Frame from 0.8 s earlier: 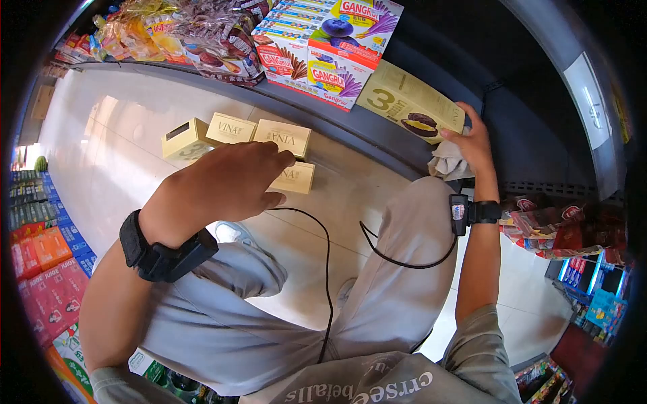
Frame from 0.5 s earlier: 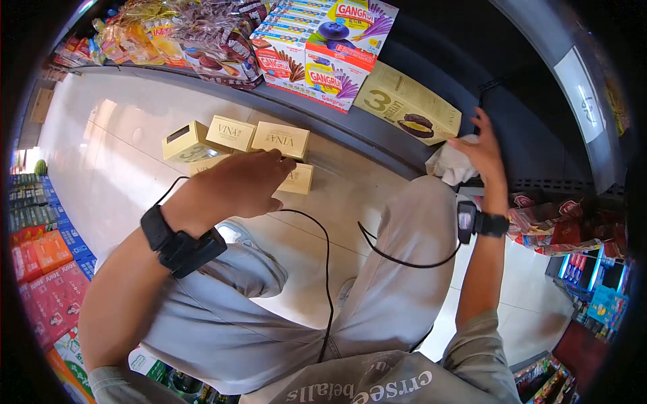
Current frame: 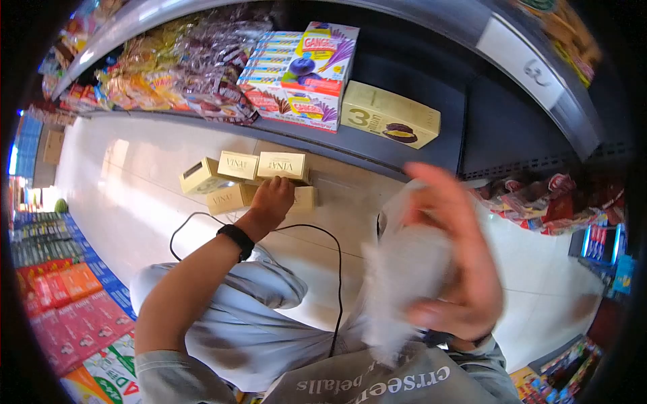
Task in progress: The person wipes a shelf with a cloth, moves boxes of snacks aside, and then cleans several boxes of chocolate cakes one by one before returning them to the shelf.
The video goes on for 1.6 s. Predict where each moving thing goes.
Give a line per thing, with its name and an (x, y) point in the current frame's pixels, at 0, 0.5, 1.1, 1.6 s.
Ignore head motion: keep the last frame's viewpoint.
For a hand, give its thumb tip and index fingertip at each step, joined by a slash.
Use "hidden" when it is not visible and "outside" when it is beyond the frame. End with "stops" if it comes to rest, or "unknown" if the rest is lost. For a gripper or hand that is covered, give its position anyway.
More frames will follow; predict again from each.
grey-white cleaning cloth: (402, 283) (352, 122) (333, 118) (317, 131)
yellow chocolate cake box: (282, 167) (309, 195) (294, 206) (260, 153)
left hand: (282, 203)/(286, 188) (249, 193)/(255, 162) (266, 162)/(274, 150) (183, 140)/(222, 110)
right hand: (408, 313)/(424, 167) (363, 120)/(388, 78) (347, 138)/(340, 108) (315, 167)/(323, 120)

